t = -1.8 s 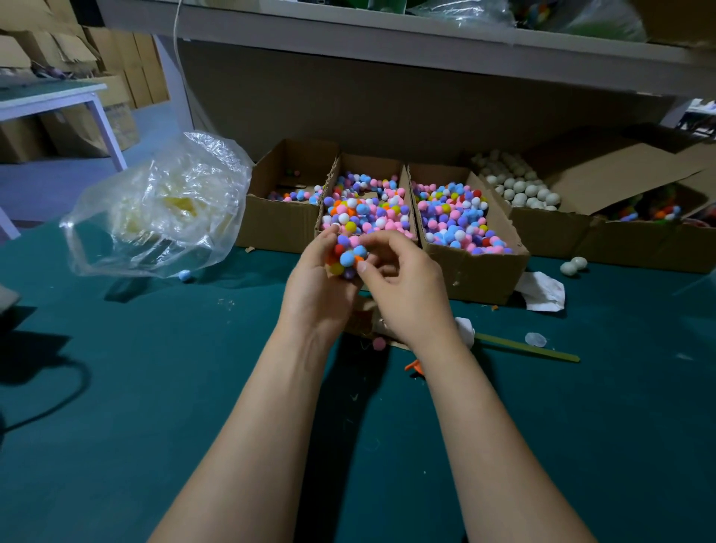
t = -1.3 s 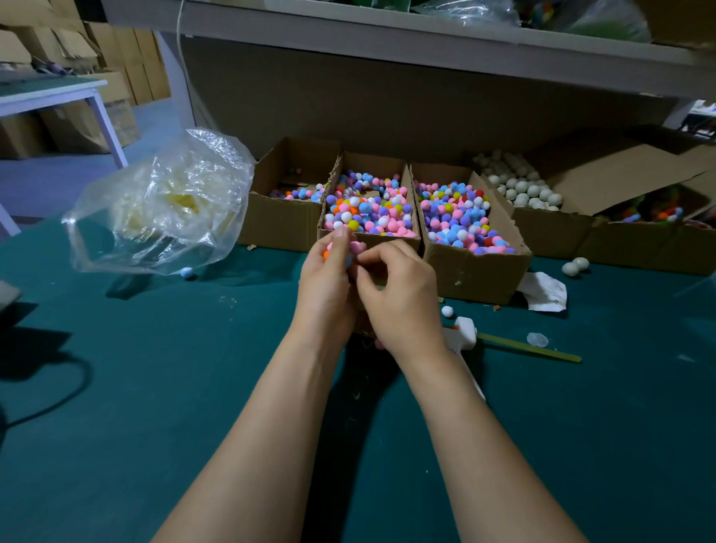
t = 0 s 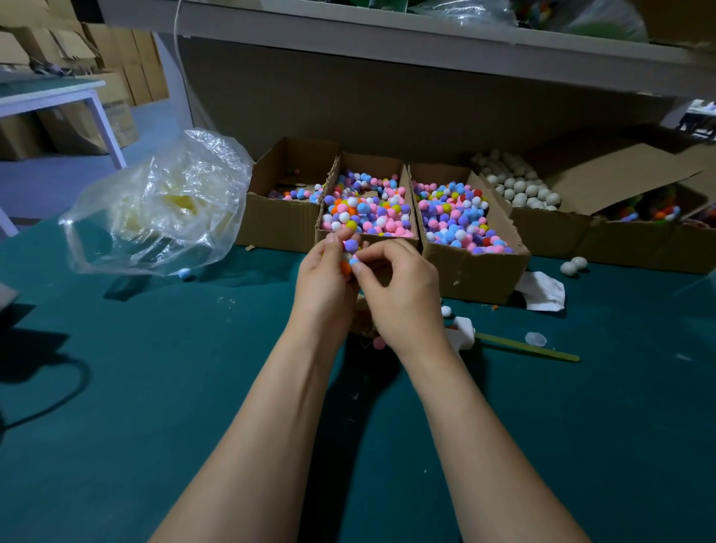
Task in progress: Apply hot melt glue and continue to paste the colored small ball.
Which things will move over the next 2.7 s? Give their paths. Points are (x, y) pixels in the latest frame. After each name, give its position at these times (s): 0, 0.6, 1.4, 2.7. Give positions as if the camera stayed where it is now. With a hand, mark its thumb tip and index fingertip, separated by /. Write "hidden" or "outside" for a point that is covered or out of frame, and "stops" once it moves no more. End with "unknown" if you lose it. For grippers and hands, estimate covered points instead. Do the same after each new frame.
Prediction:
multicolored pom-pom cluster ball: (349, 253) (345, 245) (405, 191) (367, 275)
left hand: (333, 236)/(357, 233) (335, 229)/(349, 219) (396, 171)/(407, 172) (341, 242)/(377, 239)
right hand: (357, 257)/(357, 251) (410, 233)/(400, 221) (456, 197)/(454, 187) (359, 270)/(374, 253)

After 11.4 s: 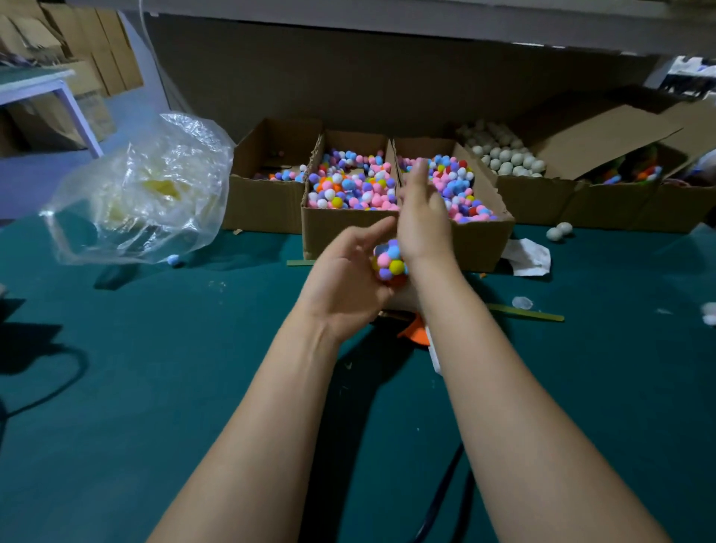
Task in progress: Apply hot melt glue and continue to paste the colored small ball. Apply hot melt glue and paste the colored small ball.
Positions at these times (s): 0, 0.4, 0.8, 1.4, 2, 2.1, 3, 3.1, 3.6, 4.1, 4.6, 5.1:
multicolored pom-pom cluster ball: (389, 261) (374, 243) (359, 253) (383, 241) (388, 236) (387, 236) (342, 241) (326, 244) (327, 266) (305, 245) (327, 266) (323, 267)
white hot glue gun: (425, 313) (425, 313) (425, 313) (425, 313) (425, 313) (425, 313) (425, 313) (425, 313) (432, 311) (438, 290) (432, 301) (459, 237)
small brown cardboard strip: (389, 315) (389, 315) (389, 315) (389, 315) (389, 315) (389, 315) (389, 315) (389, 315) (389, 315) (389, 315) (365, 306) (369, 297)
left hand: (387, 238)/(411, 226) (368, 229)/(377, 214) (359, 219)/(378, 211) (385, 225)/(401, 227) (391, 230)/(391, 209) (398, 238)/(398, 209) (334, 216)/(341, 220) (317, 218)/(323, 223) (318, 237)/(326, 246) (294, 222)/(304, 230) (321, 240)/(330, 248) (318, 241)/(328, 252)
right hand: (428, 154)/(403, 173) (385, 219)/(381, 221) (364, 237)/(358, 227) (394, 220)/(396, 217) (403, 219)/(404, 216) (404, 220)/(403, 215) (408, 253)/(425, 252) (406, 304)/(440, 299) (419, 333)/(450, 318) (427, 295)/(450, 290) (425, 307)/(445, 296) (447, 265)/(474, 249)

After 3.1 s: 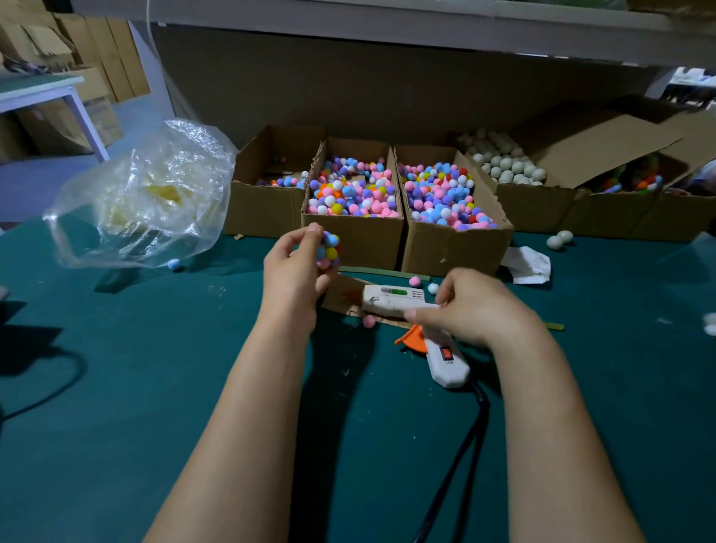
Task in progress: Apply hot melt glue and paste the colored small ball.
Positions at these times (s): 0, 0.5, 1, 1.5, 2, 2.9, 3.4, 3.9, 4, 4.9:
multicolored pom-pom cluster ball: (326, 250) (326, 272) (305, 250) (326, 272) (322, 272) (326, 247) (326, 246) (323, 245) stops
white hot glue gun: (427, 317) (429, 318) (435, 297) (430, 308) (456, 244) (415, 252) (405, 251) (404, 251) (405, 250) (426, 308)
left hand: (316, 224)/(323, 229) (318, 243)/(325, 252) (294, 228)/(303, 236) (320, 246)/(329, 254) (317, 247)/(327, 258) (319, 221)/(324, 227) (321, 222)/(324, 226) (319, 222)/(321, 224) (319, 222)/(321, 223) (315, 216)/(322, 220)
right hand: (404, 310)/(438, 306) (417, 340)/(448, 326) (425, 302)/(448, 297) (423, 314)/(444, 303) (445, 272)/(472, 256) (403, 262)/(393, 274) (393, 266)/(395, 274) (391, 265)/(397, 276) (391, 264)/(397, 279) (431, 291)/(454, 320)

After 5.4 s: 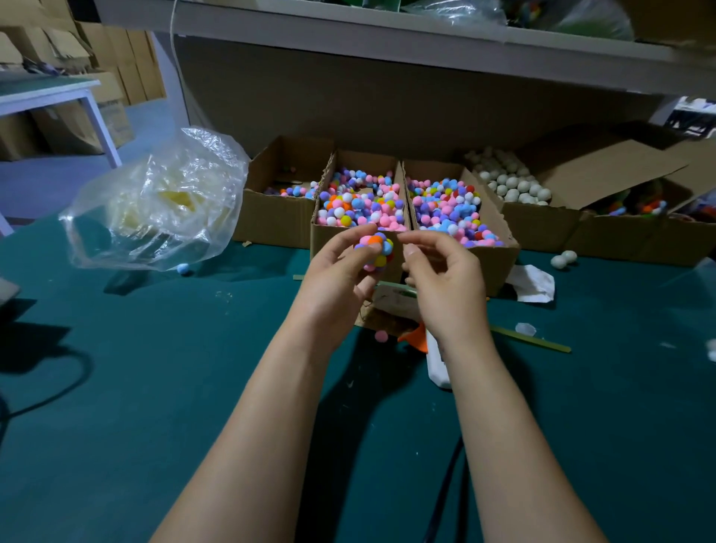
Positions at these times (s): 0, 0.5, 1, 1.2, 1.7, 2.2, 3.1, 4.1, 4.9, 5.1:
multicolored pom-pom cluster ball: (375, 251) (386, 257) (393, 255) (388, 253) (386, 258) (361, 249) (366, 253) (417, 242) (434, 242) (433, 242)
left hand: (380, 249)/(381, 230) (392, 260)/(408, 235) (373, 236)/(400, 226) (360, 230)/(397, 228) (351, 223)/(395, 238) (316, 225)/(360, 230) (331, 230)/(363, 235) (318, 218)/(329, 211) (306, 240)/(322, 258) (322, 246)/(330, 241)
right hand: (405, 239)/(396, 233) (395, 244)/(402, 252) (416, 234)/(407, 244) (395, 242)/(404, 250) (400, 242)/(400, 252) (468, 245)/(459, 235) (435, 244)/(421, 238) (437, 230)/(420, 233) (449, 228)/(433, 238) (447, 226)/(431, 237)

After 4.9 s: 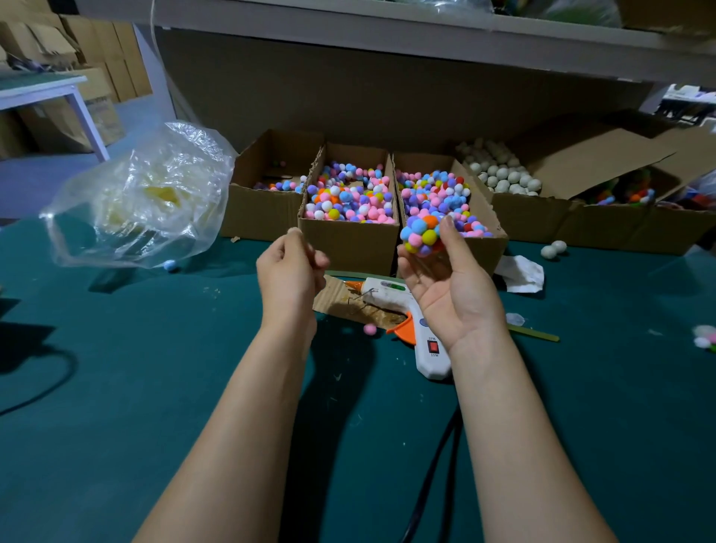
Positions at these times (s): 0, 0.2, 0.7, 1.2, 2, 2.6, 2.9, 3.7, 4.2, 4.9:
multicolored pom-pom cluster ball: (421, 234) (419, 234) (405, 237) (407, 239) (399, 243) stops
left hand: (292, 234)/(308, 251) (309, 240)/(317, 234) (348, 230)/(365, 255) (343, 231)/(367, 256) (359, 231)/(361, 247) (343, 221)/(349, 272) (344, 232)/(353, 241) (332, 230)/(354, 270) (349, 239)/(350, 247) (355, 236)/(353, 264)
right hand: (434, 219)/(419, 230) (432, 218)/(417, 228) (418, 222)/(403, 232) (418, 222)/(405, 233) (410, 226)/(397, 235) stops

